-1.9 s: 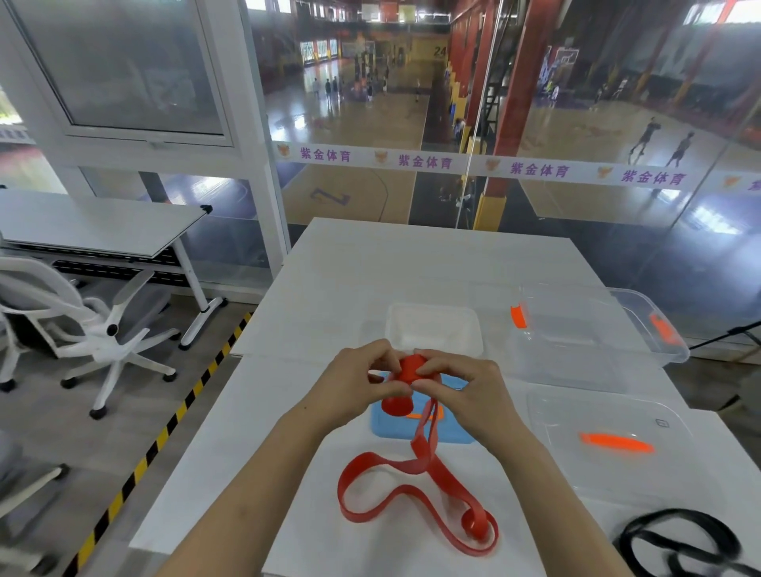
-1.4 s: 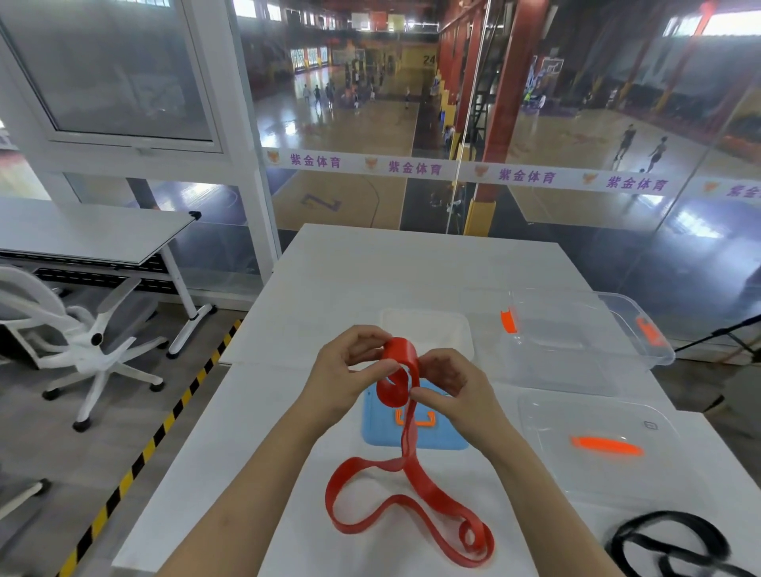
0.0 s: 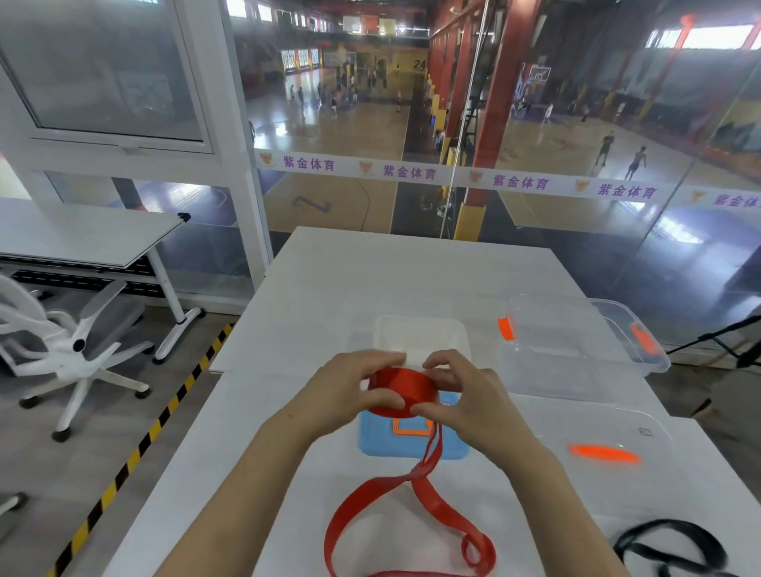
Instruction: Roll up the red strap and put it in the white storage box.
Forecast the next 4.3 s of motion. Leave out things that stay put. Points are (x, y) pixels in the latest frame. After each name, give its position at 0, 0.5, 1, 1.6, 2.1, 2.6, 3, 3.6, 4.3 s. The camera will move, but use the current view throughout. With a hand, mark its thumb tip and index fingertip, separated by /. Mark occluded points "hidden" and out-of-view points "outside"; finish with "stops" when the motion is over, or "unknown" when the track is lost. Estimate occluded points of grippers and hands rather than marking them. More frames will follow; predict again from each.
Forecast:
red strap: (405, 390) (406, 383) (409, 387) (413, 401) (420, 381) (428, 365) (430, 361) (430, 340) (438, 340)
left hand: (404, 395)/(409, 356) (400, 374)/(404, 351) (403, 380)/(406, 360) (418, 400)/(415, 388) (398, 378)/(406, 352) (427, 349)/(428, 324) (418, 346)/(425, 326) (413, 313)/(418, 297) (431, 315)/(429, 289)
right hand: (411, 408)/(425, 370) (421, 410)/(422, 374) (419, 402)/(422, 374) (421, 417)/(416, 385) (435, 394)/(438, 366) (445, 373)/(443, 336) (446, 358)/(448, 338) (445, 360)/(447, 329) (453, 345)/(452, 315)

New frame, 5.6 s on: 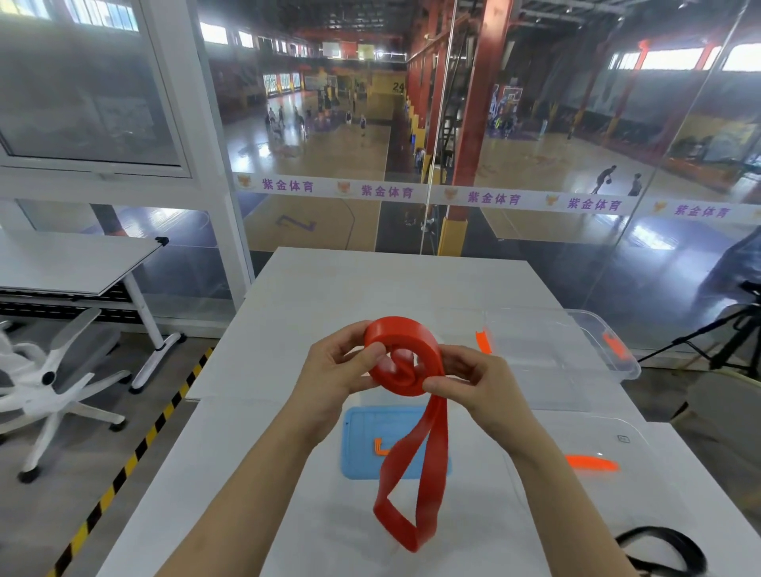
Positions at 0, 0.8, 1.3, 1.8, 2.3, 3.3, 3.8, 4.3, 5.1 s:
red strap: (407, 371) (403, 387) (401, 407) (406, 406) (404, 405) (411, 407) (412, 403) (413, 416) (401, 405)
left hand: (382, 344)/(388, 328) (391, 360)/(394, 344) (403, 386)/(400, 366) (403, 392)/(399, 351) (398, 378)/(397, 361) (391, 394)/(397, 359) (395, 387)/(401, 365) (405, 386)/(415, 374) (399, 377)/(404, 359)
right hand: (422, 382)/(422, 352) (424, 397)/(424, 367) (414, 408)/(414, 378) (421, 408)/(418, 380) (425, 410)/(423, 376) (429, 413)/(428, 389) (436, 414)/(442, 376) (423, 405)/(431, 388) (417, 399)/(421, 380)

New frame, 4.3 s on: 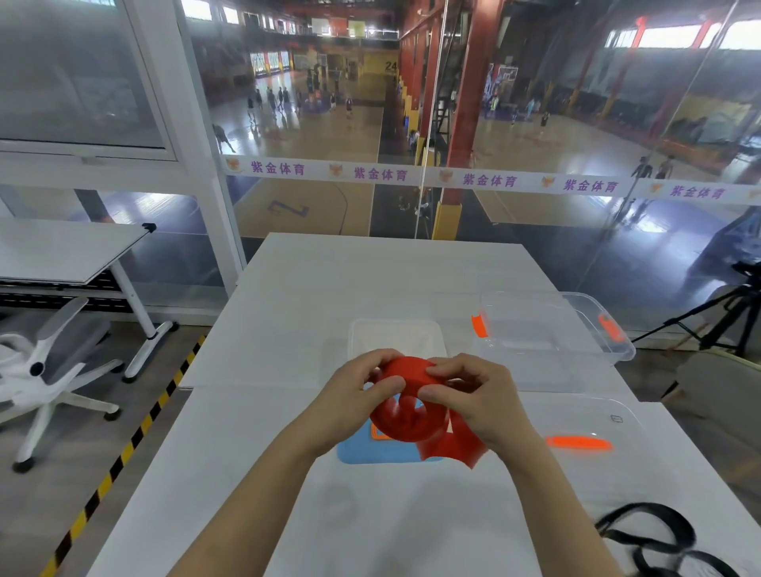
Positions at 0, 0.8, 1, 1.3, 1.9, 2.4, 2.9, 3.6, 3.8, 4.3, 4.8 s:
red strap: (410, 402) (397, 392) (396, 394) (393, 388) (386, 379) (372, 367) (363, 364) (385, 367) (381, 369) (362, 373) (326, 386)
left hand: (401, 373)/(412, 360) (395, 363)/(400, 345) (389, 362)/(393, 349) (379, 353)/(383, 347) (364, 344)/(371, 338) (338, 331)/(350, 333) (333, 331)/(342, 329) (359, 330)/(367, 330) (358, 330)/(368, 328) (341, 340)/(353, 341) (328, 371)/(334, 356)
right hand: (420, 391)/(428, 374) (413, 385)/(417, 366) (411, 389)/(412, 364) (417, 391)/(424, 371) (427, 384)/(429, 366) (464, 393)/(445, 373) (473, 363)/(474, 358) (396, 368)/(407, 342) (397, 362)/(405, 343) (390, 377)/(397, 353) (362, 385)/(366, 362)

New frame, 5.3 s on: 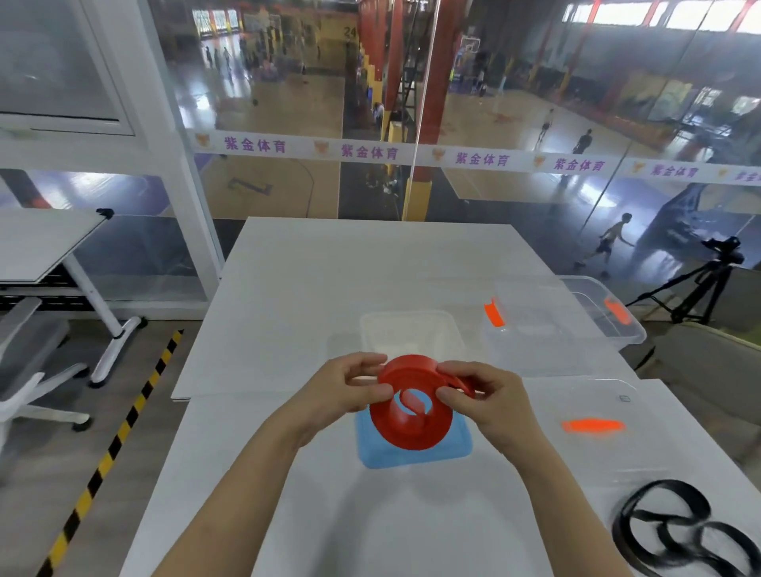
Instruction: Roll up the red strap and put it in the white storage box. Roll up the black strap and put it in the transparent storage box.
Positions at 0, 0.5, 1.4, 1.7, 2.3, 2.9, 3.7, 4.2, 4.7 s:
red strap: (411, 402) (444, 335) (401, 323) (393, 344) (386, 356) (394, 348) stops
left hand: (396, 388)/(395, 362) (428, 320)/(426, 312) (369, 318)/(358, 313) (379, 330)/(360, 320) (386, 332)/(362, 318) (389, 336)/(372, 320) (550, 482)/(533, 460) (670, 565)/(647, 538) outside/(659, 550)
right hand: (437, 393)/(439, 370) (456, 325)/(454, 309) (410, 320)/(413, 314) (402, 341)/(404, 340) (393, 350)/(397, 345) (415, 337)/(414, 331) (604, 476)/(597, 463) (731, 548)/(718, 535) outside/(744, 552)

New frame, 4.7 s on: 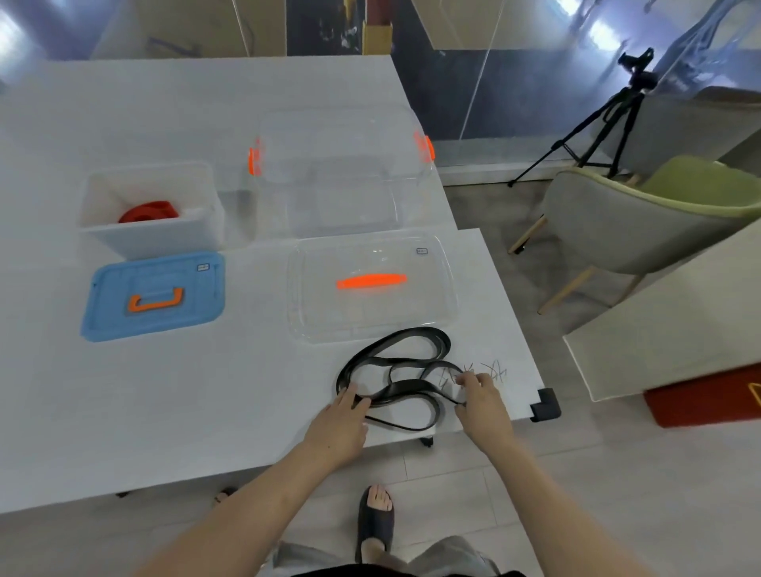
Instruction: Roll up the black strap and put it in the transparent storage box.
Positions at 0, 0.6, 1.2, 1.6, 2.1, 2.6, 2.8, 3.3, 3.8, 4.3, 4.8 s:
black strap: (401, 381) (413, 371) (402, 392) (401, 391) (404, 390) (408, 380) (409, 374) (417, 369) (412, 383) (413, 387) (410, 375)
left hand: (363, 421)/(367, 392) (374, 352)/(373, 334) (398, 307)/(410, 286) (383, 303)/(394, 256) (381, 278)/(389, 236) (378, 253)/(383, 219) (367, 244)/(377, 209) (340, 244)/(344, 203) (382, 307)/(368, 297) (383, 293)/(384, 270) (362, 263)/(362, 237)
right hand: (465, 411)/(460, 386) (448, 327)/(470, 297) (394, 290)/(414, 282) (409, 267)/(394, 273) (406, 289)/(399, 280) (393, 298)/(403, 283) (395, 289)/(406, 271) (410, 274)/(419, 265) (397, 296)/(394, 286) (402, 309)/(413, 287) (412, 288)/(423, 273)

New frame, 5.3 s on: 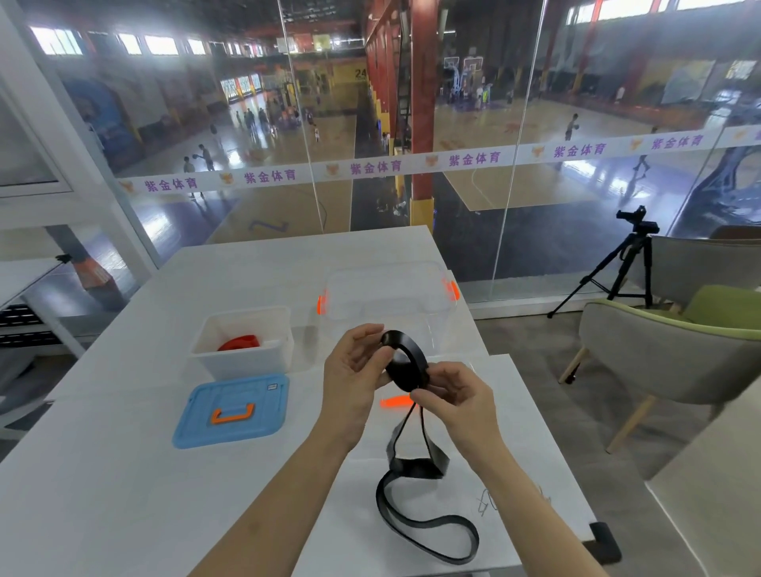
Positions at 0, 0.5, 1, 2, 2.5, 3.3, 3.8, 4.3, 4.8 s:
black strap: (416, 452) (421, 445) (431, 453) (422, 445) (433, 433) (433, 443) (420, 437) (429, 442) (433, 427)
left hand: (387, 353)/(384, 331) (392, 371)/(392, 335) (412, 388)/(415, 379) (399, 361)/(409, 346) (408, 382)/(412, 350) (402, 367)/(406, 348) (396, 362)/(406, 350) (413, 384)/(419, 374) (398, 372)/(406, 345)
right hand: (416, 396)/(427, 376) (430, 380)/(439, 367) (424, 389)/(425, 375) (429, 388)/(436, 365) (430, 389)/(431, 372) (433, 391)/(431, 367) (441, 378)/(436, 356) (426, 390)/(419, 371) (434, 381)/(428, 362)

